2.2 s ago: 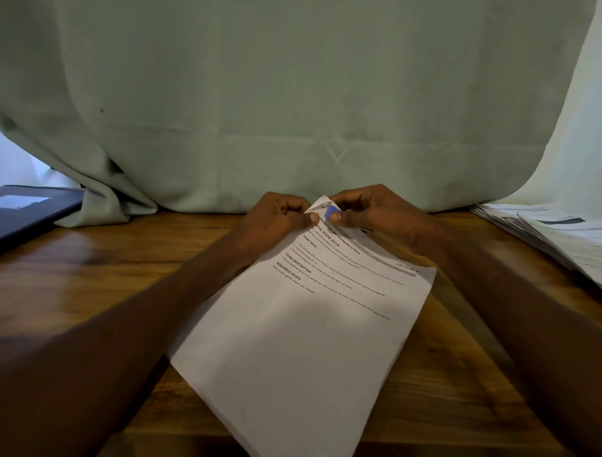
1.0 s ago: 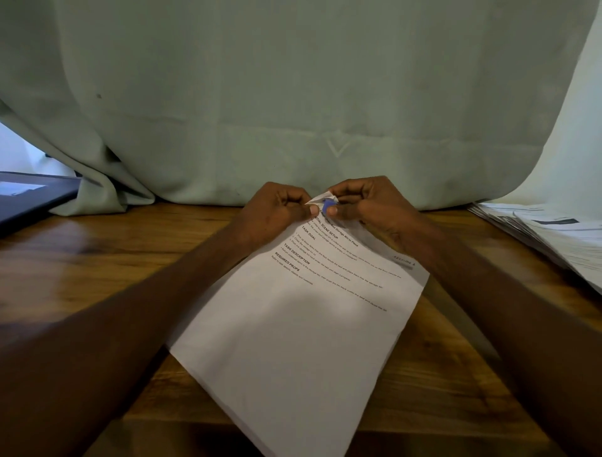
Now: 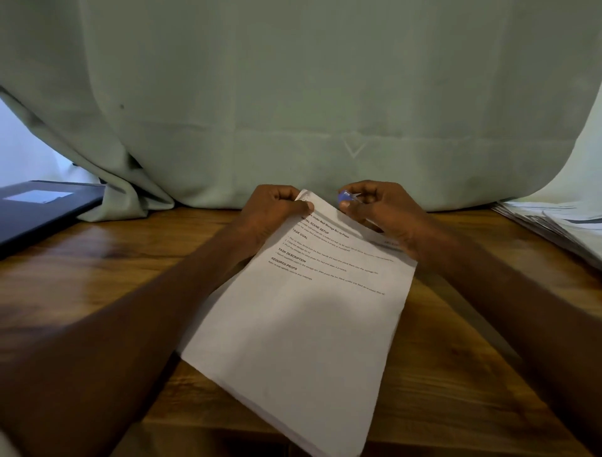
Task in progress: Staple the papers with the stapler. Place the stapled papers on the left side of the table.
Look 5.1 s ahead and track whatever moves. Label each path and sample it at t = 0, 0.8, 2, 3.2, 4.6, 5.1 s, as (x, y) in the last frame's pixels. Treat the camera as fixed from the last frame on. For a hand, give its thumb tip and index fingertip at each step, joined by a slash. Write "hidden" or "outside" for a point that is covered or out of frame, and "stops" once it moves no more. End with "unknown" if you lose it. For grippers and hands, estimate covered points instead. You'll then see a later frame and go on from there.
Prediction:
printed paper stack with short text: (306, 311) (304, 240) (97, 268) (136, 254) (130, 251) (108, 252)
small blue and grey stapler: (348, 199) (375, 199) (196, 212) (216, 203) (219, 199) (267, 205)
green curtain: (315, 102) (315, 102) (315, 102) (296, 116) (317, 109) (317, 109)
left hand: (311, 209)/(308, 210) (260, 183)/(256, 192) (41, 247)/(54, 241) (145, 178)/(151, 165) (124, 184)/(126, 186) (179, 228)/(171, 216)
right hand: (340, 201)/(340, 190) (338, 222)/(335, 219) (164, 251)/(197, 221) (189, 215)/(206, 209) (194, 205)/(207, 209) (250, 205)/(257, 212)

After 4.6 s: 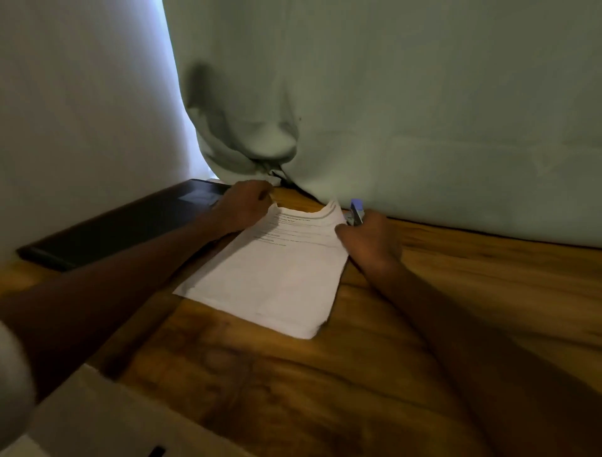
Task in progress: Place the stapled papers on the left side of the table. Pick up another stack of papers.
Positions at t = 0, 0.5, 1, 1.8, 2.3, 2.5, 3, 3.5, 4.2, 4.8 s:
printed paper stack with short text: (277, 264) (271, 272) (265, 266) stops
small blue and grey stapler: (356, 213) (421, 231) outside outside stops
left hand: (272, 195)/(271, 194) (332, 252)/(319, 235) (374, 271)/(373, 259) outside outside outside outside outside outside outside
right hand: (340, 224)/(350, 227) (416, 238)/(420, 244) outside outside unknown

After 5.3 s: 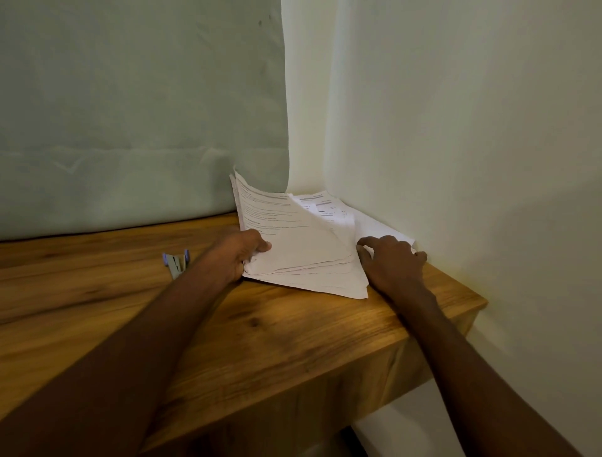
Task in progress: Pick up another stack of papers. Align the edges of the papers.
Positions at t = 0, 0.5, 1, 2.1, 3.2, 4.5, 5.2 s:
printed paper stack with torn corner: (296, 241) (305, 240) (300, 210) (270, 220) outside outside outside
left hand: (269, 252)/(264, 247) (276, 246)/(272, 237) (275, 237)/(277, 224) (238, 234)/(240, 220) outside outside outside
right hand: (361, 245)/(363, 243) (358, 224)/(352, 236) (358, 231)/(356, 237) (359, 239)/(351, 232) (44, 151)/(39, 138) (11, 194)/outside (4, 213)/(16, 196)

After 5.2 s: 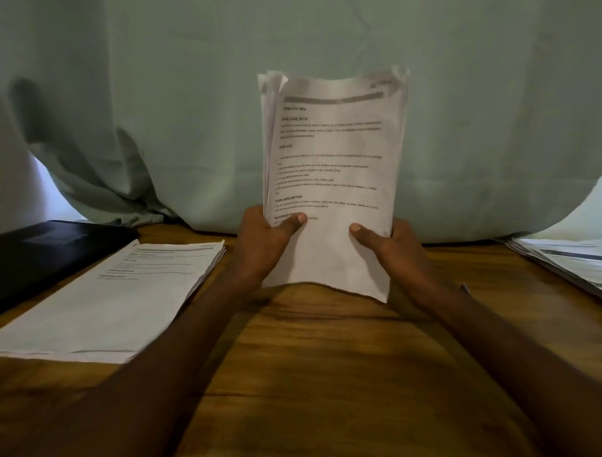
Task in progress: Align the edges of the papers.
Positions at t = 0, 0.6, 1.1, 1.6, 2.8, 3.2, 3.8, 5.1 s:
printed paper stack with torn corner: (331, 184) (332, 184) (326, 180) (319, 193) (356, 184) (336, 186) (324, 210) (325, 195)
left hand: (302, 212)/(294, 201) (300, 212)/(294, 201) (304, 223)/(294, 206) (304, 230)/(291, 214) (328, 225)/(315, 211) (279, 209)/(251, 197) (276, 211)/(259, 202) (293, 235)/(272, 226)
right hand: (353, 226)/(354, 212) (352, 230)/(350, 219) (352, 237)/(353, 224) (354, 240)/(353, 233) (339, 241)/(338, 230) (393, 208)/(400, 195) (370, 232)/(374, 213) (383, 220)/(383, 215)

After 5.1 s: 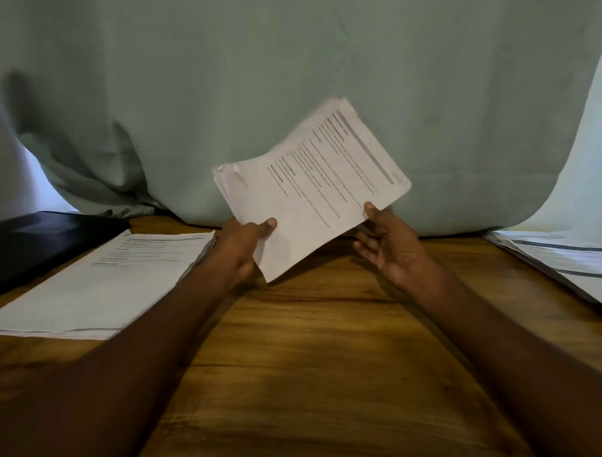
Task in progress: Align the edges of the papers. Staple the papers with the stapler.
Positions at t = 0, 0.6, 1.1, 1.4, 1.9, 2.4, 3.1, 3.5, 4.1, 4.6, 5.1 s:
small blue and grey stapler: (438, 288) (438, 288) (438, 288) (438, 288) (438, 288) (438, 288) (438, 288) (422, 275) (364, 223) (358, 238) (358, 229)
printed paper stack with torn corner: (310, 187) (341, 231) (310, 282) (314, 284) (315, 290) (316, 293) (317, 295) (321, 300) (331, 336) (327, 346) (323, 350)
left hand: (280, 223)/(261, 216) (235, 180)/(268, 205) (282, 234)/(285, 231) (277, 238)/(281, 235) (265, 223)/(267, 214) (266, 222)/(269, 212) (288, 244)/(289, 247) (294, 243)/(282, 249) (327, 254)/(328, 255) (328, 242)/(330, 243) (318, 237)/(321, 240)
right hand: (363, 210)/(364, 206) (380, 225)/(378, 211) (339, 248)/(326, 235) (336, 247)/(328, 238) (336, 246)/(329, 242) (334, 252)/(324, 246) (391, 256)/(425, 262) (403, 272)/(409, 266) (343, 236)/(349, 228) (332, 252)/(347, 251) (344, 237)/(341, 218)

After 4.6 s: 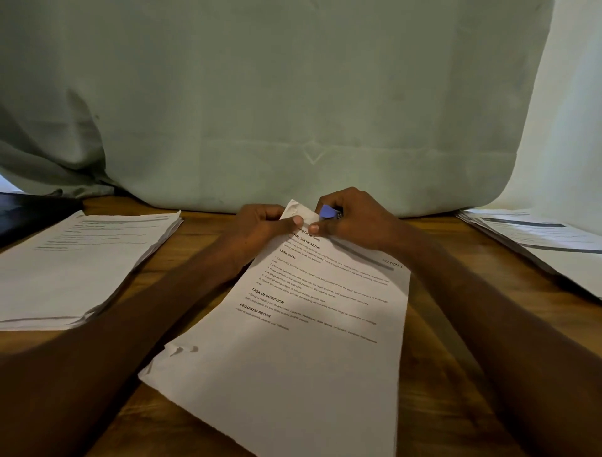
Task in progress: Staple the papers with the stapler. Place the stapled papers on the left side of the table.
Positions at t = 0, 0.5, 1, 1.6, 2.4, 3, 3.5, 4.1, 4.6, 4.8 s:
small blue and grey stapler: (331, 213) (332, 205) (324, 221) (313, 223) (314, 224) (310, 218) (341, 210) (349, 235) hidden hidden
printed paper stack with torn corner: (301, 325) (297, 329) (296, 331) (296, 332) (292, 332) (296, 329) (283, 318) (263, 313) (273, 251) (268, 224)
left hand: (301, 219)/(304, 221) (291, 214)/(294, 217) (295, 219)/(298, 217) (295, 216)/(292, 217) (294, 223)/(293, 233) (294, 220)/(295, 228) (264, 215)/(267, 220) (251, 207)/(249, 210) (206, 175)/(211, 183) (216, 175)/(229, 185)
right hand: (306, 230)/(321, 228) (317, 214)/(315, 194) (311, 237)/(308, 204) (301, 238)/(301, 211) (308, 230)/(303, 216) (302, 223)/(302, 215) (328, 211)/(337, 213) (340, 241)/(351, 242) (298, 196)/(307, 209) (302, 208)/(299, 214)

